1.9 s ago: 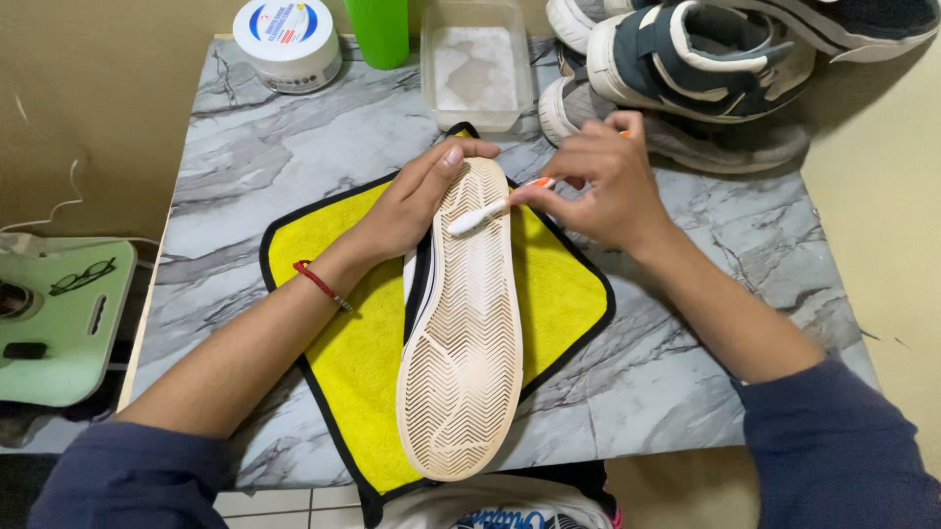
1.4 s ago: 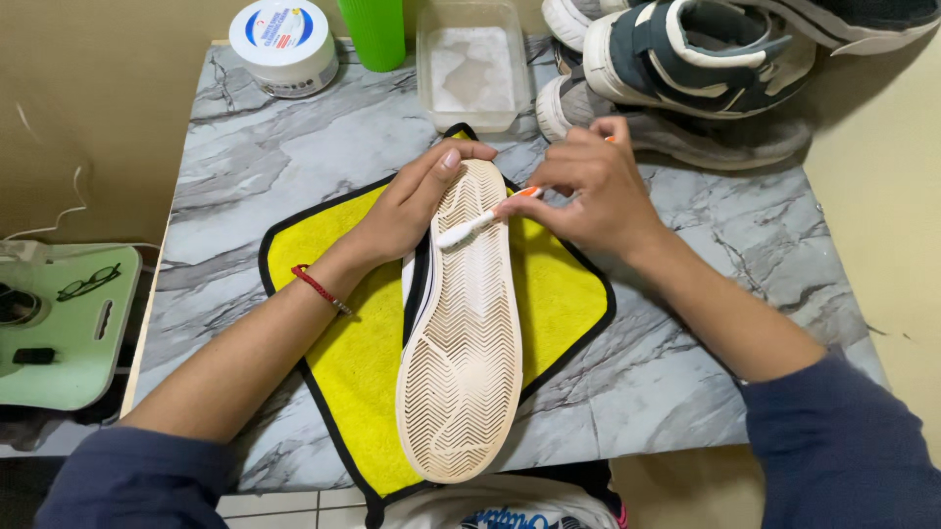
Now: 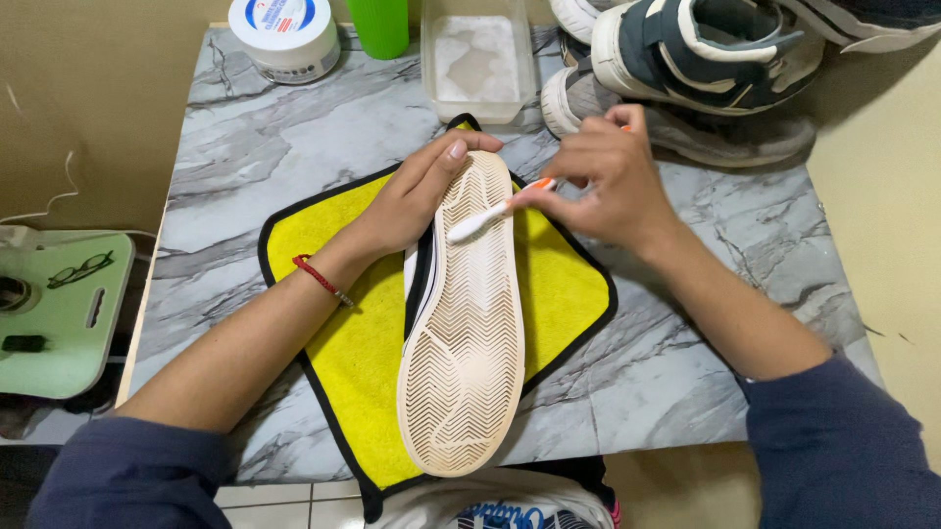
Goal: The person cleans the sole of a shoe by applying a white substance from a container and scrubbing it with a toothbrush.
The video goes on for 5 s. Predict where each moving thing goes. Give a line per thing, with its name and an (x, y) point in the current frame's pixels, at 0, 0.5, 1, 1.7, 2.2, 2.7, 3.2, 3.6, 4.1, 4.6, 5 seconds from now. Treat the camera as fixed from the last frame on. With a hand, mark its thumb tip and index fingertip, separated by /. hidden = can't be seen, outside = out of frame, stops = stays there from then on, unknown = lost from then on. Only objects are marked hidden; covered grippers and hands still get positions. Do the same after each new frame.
white and orange toothbrush: (532, 188) (523, 196) (539, 184) (522, 208) (519, 214) (535, 198) (546, 199) (544, 195) (540, 210) (525, 236) (537, 219)
right hand: (507, 202)/(547, 191) (499, 209)/(540, 198) (516, 213)/(551, 190) (499, 233)/(541, 212) (498, 238)/(536, 210) (513, 223)/(547, 201) (523, 226)/(556, 203) (516, 217)/(556, 193) (515, 228)/(556, 203) (497, 259)/(539, 226) (511, 243)/(550, 210)

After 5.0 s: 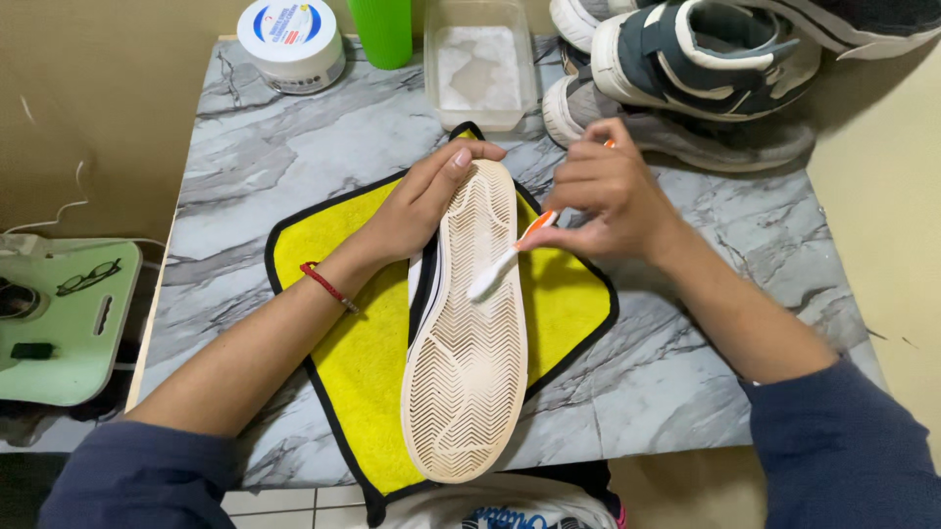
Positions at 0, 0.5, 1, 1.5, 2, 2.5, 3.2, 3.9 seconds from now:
white and orange toothbrush: (538, 225) (521, 242) (517, 229) (521, 215) (523, 197) (544, 174) (533, 182) (528, 191)
right hand: (513, 249)/(551, 217) (495, 263)/(532, 231) (492, 247)/(531, 223) (496, 229)/(538, 210) (498, 212)/(539, 196) (522, 188)/(560, 173) (510, 195)/(550, 183) (504, 207)/(543, 194)

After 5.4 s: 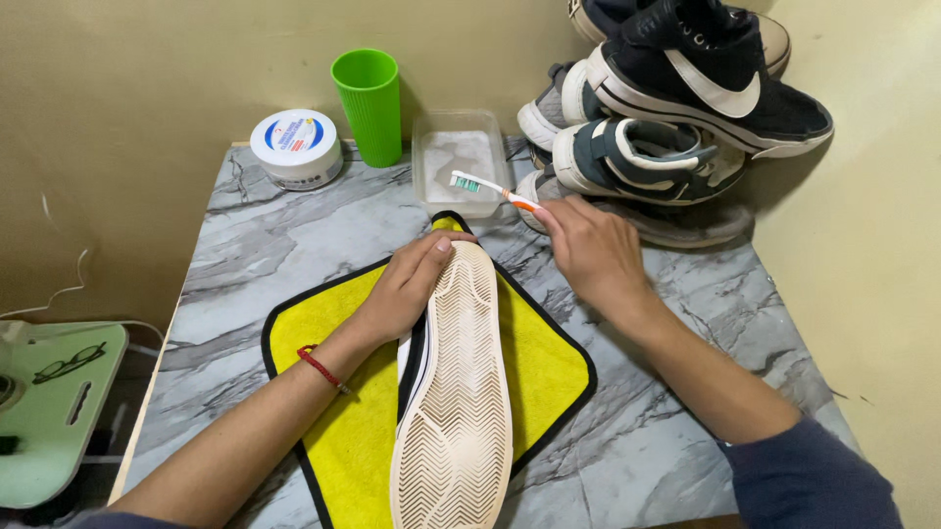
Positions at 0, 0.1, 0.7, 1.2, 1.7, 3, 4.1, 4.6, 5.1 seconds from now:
white and orange toothbrush: (526, 204) (523, 204) (502, 198) (507, 197) (519, 222) (524, 219) (515, 341) (507, 347) (527, 323)
right hand: (538, 216)/(536, 214) (537, 213)/(533, 213) (504, 195)/(509, 206) (513, 200)/(514, 213) (530, 234)/(524, 228) (542, 237)/(536, 228) (499, 359)/(533, 332) (495, 367)/(529, 338) (510, 339)/(548, 317)

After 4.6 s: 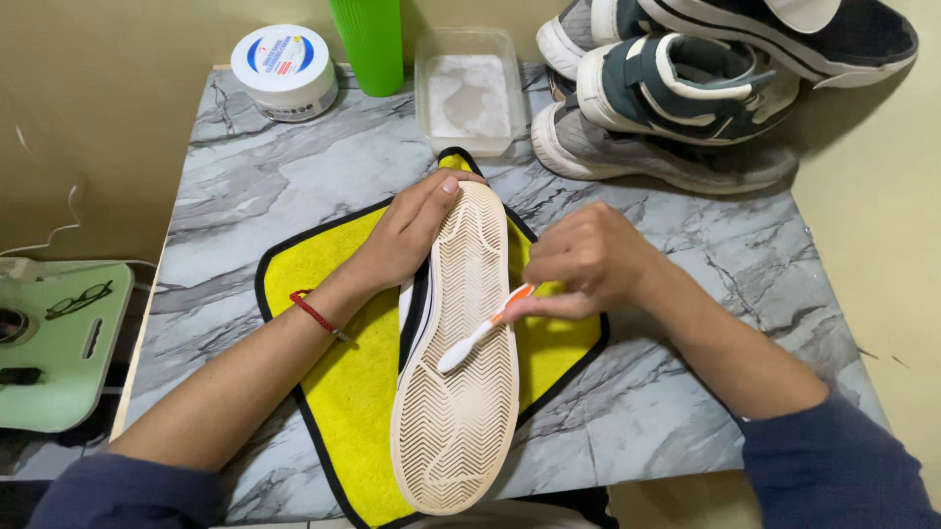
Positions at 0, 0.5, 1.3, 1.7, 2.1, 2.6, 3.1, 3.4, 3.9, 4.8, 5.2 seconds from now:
white and orange toothbrush: (516, 297) (538, 271) (516, 295) (513, 304) (523, 298) (544, 274) (512, 309) (528, 286) (519, 304) (525, 269) (527, 292)
right hand: (502, 317)/(540, 288) (519, 289)/(562, 265) (504, 310)/(537, 289) (503, 322)/(537, 296) (510, 317)/(544, 293) (534, 292)/(562, 274) (500, 327)/(531, 303) (515, 304)/(548, 286) (507, 321)/(538, 295) (512, 285)/(542, 268) (512, 312)/(540, 291)

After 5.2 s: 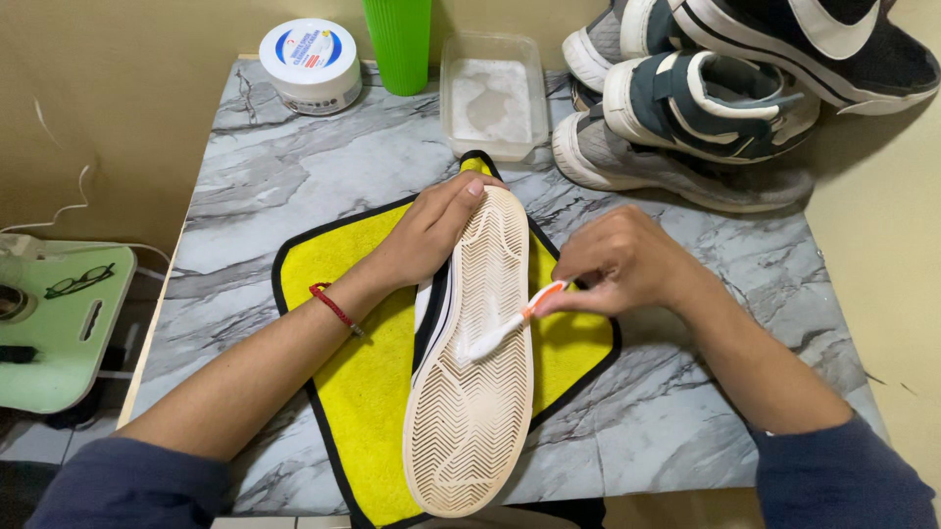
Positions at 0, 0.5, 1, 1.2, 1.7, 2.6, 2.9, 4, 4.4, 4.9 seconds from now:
white and orange toothbrush: (545, 297) (549, 276) (565, 258) (537, 284) (555, 265) (547, 258) (541, 304) (546, 259) (548, 291) (541, 300)
right hand: (529, 316)/(558, 297) (536, 293)/(567, 278) (551, 270)/(581, 258) (525, 296)/(557, 282) (542, 278)/(574, 268) (532, 270)/(565, 263) (525, 325)/(562, 308) (528, 271)/(565, 267) (531, 310)/(562, 297) (527, 320)/(560, 305)

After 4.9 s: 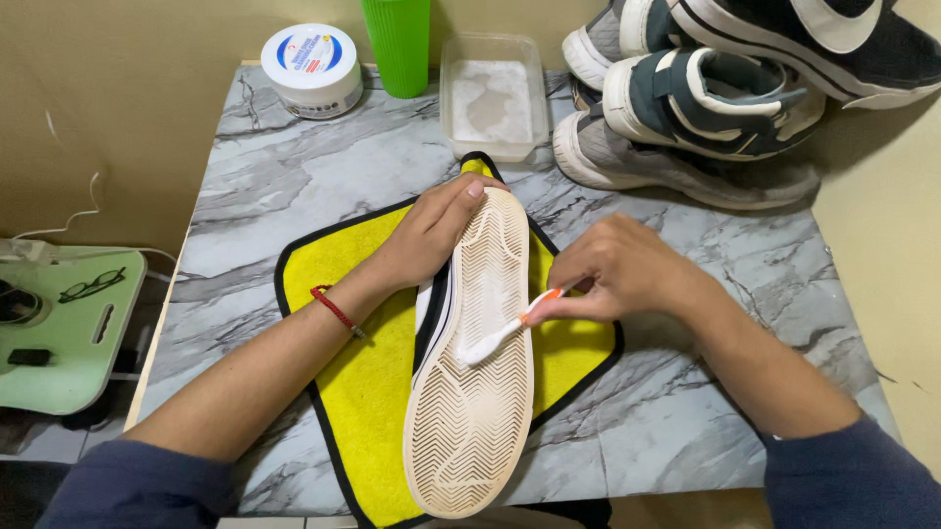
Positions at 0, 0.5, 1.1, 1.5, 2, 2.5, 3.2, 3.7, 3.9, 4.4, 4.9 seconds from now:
white and orange toothbrush: (541, 301) (539, 311) (540, 305) (549, 259) (547, 253) (546, 250) (545, 272) (547, 254) (555, 223) (547, 239) (570, 221)
right hand: (527, 321)/(560, 306) (523, 334)/(556, 316) (524, 326)/(556, 307) (531, 276)/(569, 269) (532, 261)/(561, 261) (527, 261)/(558, 261) (528, 285)/(565, 271) (528, 267)/(564, 259) (536, 231)/(573, 230) (529, 249)/(564, 246) (552, 228)/(594, 231)

